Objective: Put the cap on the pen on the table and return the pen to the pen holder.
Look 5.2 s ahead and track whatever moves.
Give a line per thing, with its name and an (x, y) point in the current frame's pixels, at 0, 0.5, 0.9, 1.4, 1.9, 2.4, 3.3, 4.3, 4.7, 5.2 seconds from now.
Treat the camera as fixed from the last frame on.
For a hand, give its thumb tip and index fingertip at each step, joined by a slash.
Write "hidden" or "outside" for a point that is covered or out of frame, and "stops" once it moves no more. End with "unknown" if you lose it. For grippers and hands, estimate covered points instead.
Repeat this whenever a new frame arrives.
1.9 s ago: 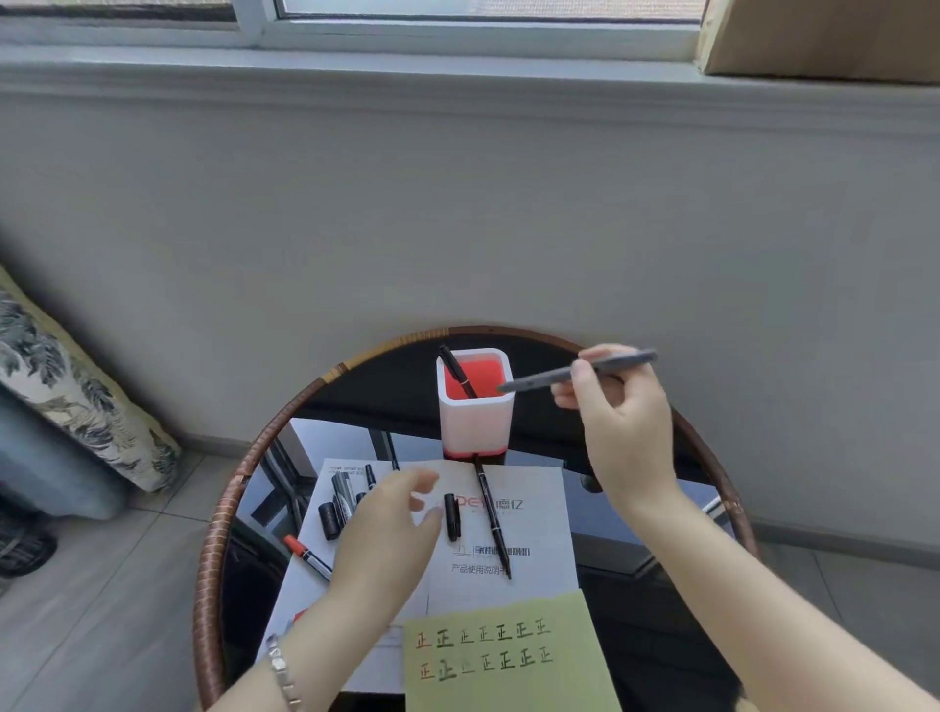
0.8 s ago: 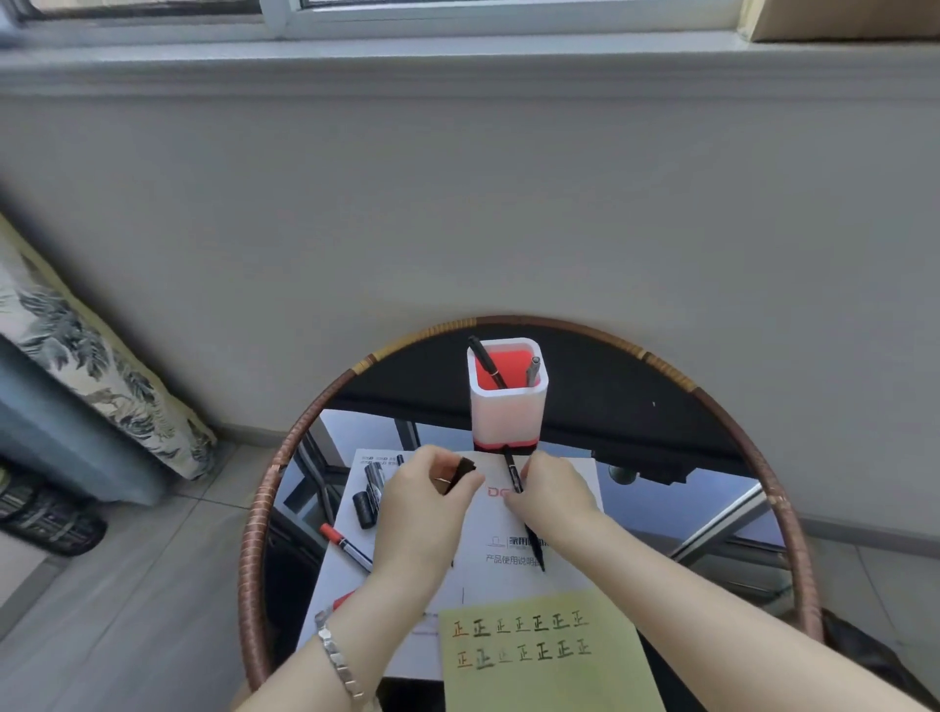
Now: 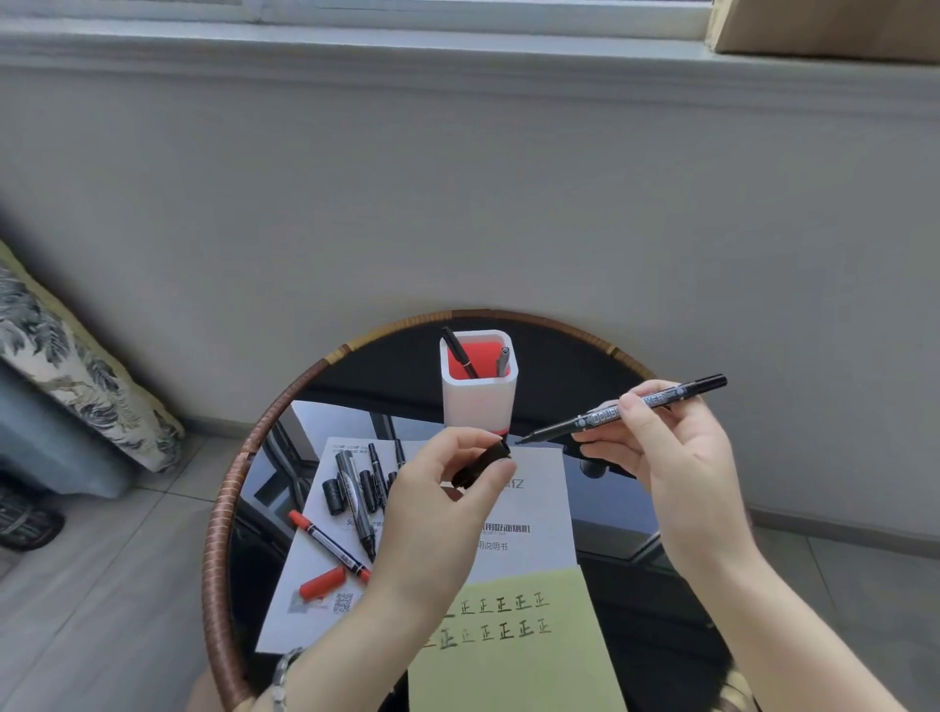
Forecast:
thin black marker: (623, 410) (584, 438) (582, 478) (566, 314) (459, 354) stops
slim black marker cap: (480, 464) (493, 474) (500, 493) (502, 330) hidden hidden hidden hidden hidden hidden
thin black marker: (399, 455) (399, 455) (399, 455) (399, 455) (399, 455) (399, 455) (426, 483) (569, 434) (575, 462) (562, 460)
slim black marker cap: (392, 482) (392, 482) (392, 482) (392, 482) (392, 482) (396, 486) (379, 486) (485, 473) (498, 479) hidden
left hand: (517, 457)/(516, 443) (546, 472)/(552, 446) (563, 489)/(568, 482) (439, 431)/(436, 401) (392, 481)/(390, 472) (407, 496)/(415, 455) (404, 460)/(385, 434) (527, 468)/(533, 449) (554, 473)/(561, 462) (515, 471)/(521, 476)
right hand: (618, 392)/(613, 395) (587, 437)/(574, 430) (566, 496)/(566, 485) (580, 293)/(557, 304) (517, 365)/(519, 339) (479, 475)/(469, 461) (434, 480)/(453, 482) (558, 420)/(560, 411) (565, 461)/(553, 465) (531, 461)/(528, 461)

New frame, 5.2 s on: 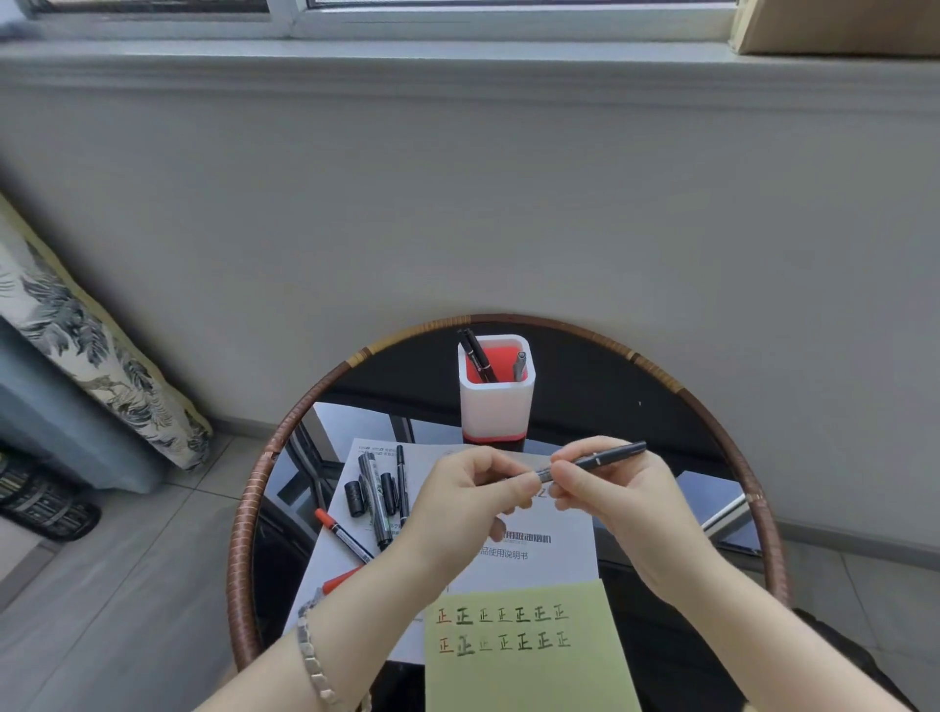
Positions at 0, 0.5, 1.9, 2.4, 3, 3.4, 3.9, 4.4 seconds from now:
thin black marker: (576, 465) hidden (502, 376) (502, 376) (502, 376) (502, 376) (502, 376) hidden
thin black marker: (402, 486) (402, 486) (439, 482) (629, 438) (585, 469) (569, 496) (549, 481) (509, 351)
slim black marker cap: (389, 493) (389, 493) (365, 485) (502, 486) (494, 502) (488, 521) (476, 501) hidden
left hand: (531, 475)/(537, 481) (373, 492)/(379, 470) (368, 487)/(375, 450) (512, 489)/(519, 473) (535, 498)/(541, 487) (566, 526)/(556, 488) (528, 492)/(527, 492) (380, 503)/(387, 479)
right hand: (546, 466)/(543, 466) (504, 361)/(504, 344) (430, 485)/(435, 493) (622, 417)/(608, 428) (582, 455)/(573, 454) (558, 498)/(543, 497) (531, 471)/(518, 490) (504, 344)/(507, 314)

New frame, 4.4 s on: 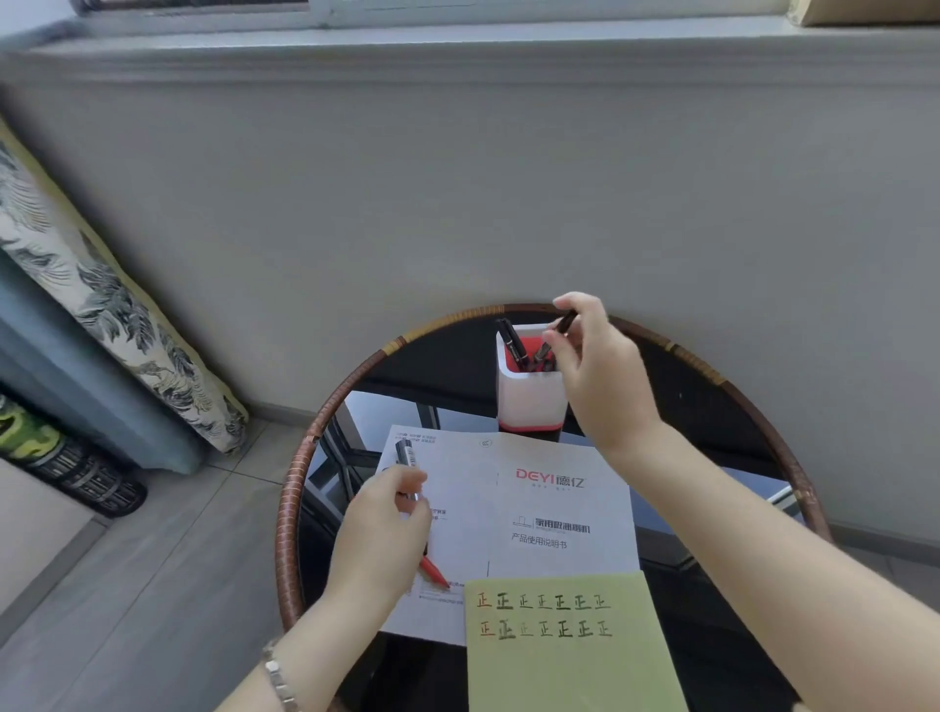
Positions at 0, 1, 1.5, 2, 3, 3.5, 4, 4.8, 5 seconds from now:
gray pen: (563, 353) (570, 348) (567, 331) stops
thin black marker: (554, 339) (525, 346) stops
thick whiteboard marker: (407, 458) (407, 458) (407, 458) (423, 491) (679, 453) (658, 486) (678, 493) (678, 329) (621, 309)
wide black marker cap: (398, 483) (397, 481) (354, 469) (366, 460) (526, 490) (558, 507) (585, 511) (617, 328) (583, 322)
left hand: (423, 487)/(428, 464) (399, 487)/(406, 456) (378, 465)/(358, 449) (383, 450)/(370, 434) (552, 492)/(549, 479) (591, 514)/(595, 503) (610, 504)/(597, 535) (567, 382)/(518, 303) (578, 384)/(566, 331)
right hand: (549, 332)/(553, 301) (550, 342)/(569, 290) (474, 413)/(468, 398) (427, 494)/(445, 456) (675, 411)/(658, 444) (659, 420)/(631, 472) (669, 452)/(689, 509) (689, 317)/(700, 314) (618, 304)/(624, 297)

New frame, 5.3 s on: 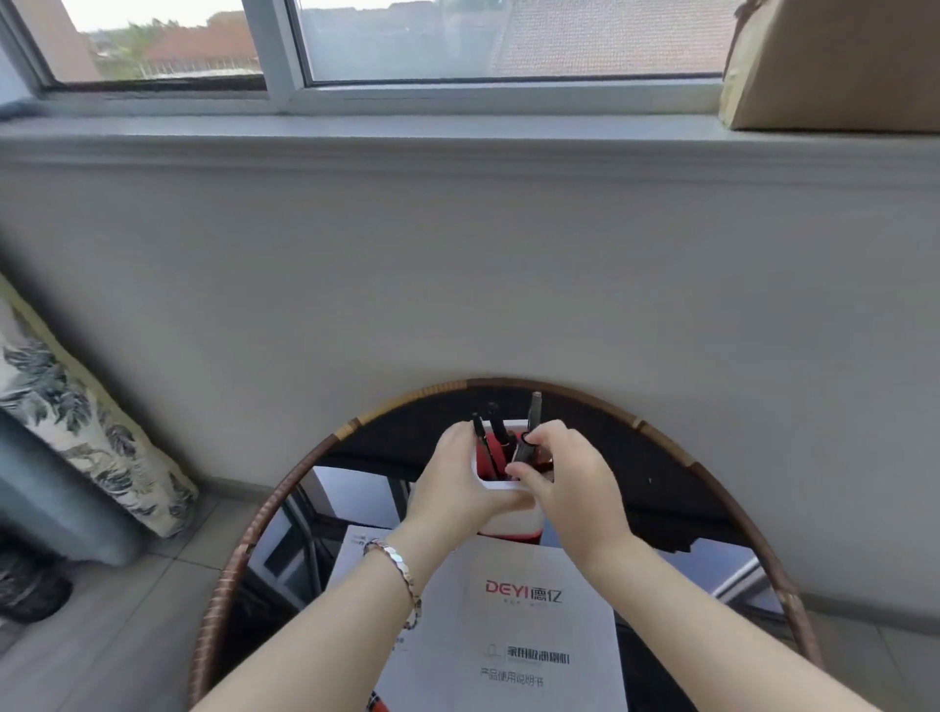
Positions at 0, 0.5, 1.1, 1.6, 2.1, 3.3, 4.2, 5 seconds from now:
red marker: (376, 703) (376, 703) (376, 703) (404, 600) (739, 608) (622, 703) (585, 601) hidden
red marker cap: outside outside outside outside (498, 614) (518, 697) (521, 620) hidden
left hand: (544, 487)/(516, 439) (545, 486)/(476, 411) (311, 673)/(328, 626) (342, 696)/(351, 676) (524, 604)/(522, 599) (628, 705)/(635, 692) (536, 586)/(511, 561) (510, 481)/(476, 424)
right hand: (510, 462)/(524, 439) (516, 464)/(526, 433) (376, 659)/(378, 619) (405, 623)/(403, 627) (669, 547)/(662, 564) (613, 639)/(609, 686) (569, 562)/(570, 568) (499, 473)/(508, 416)

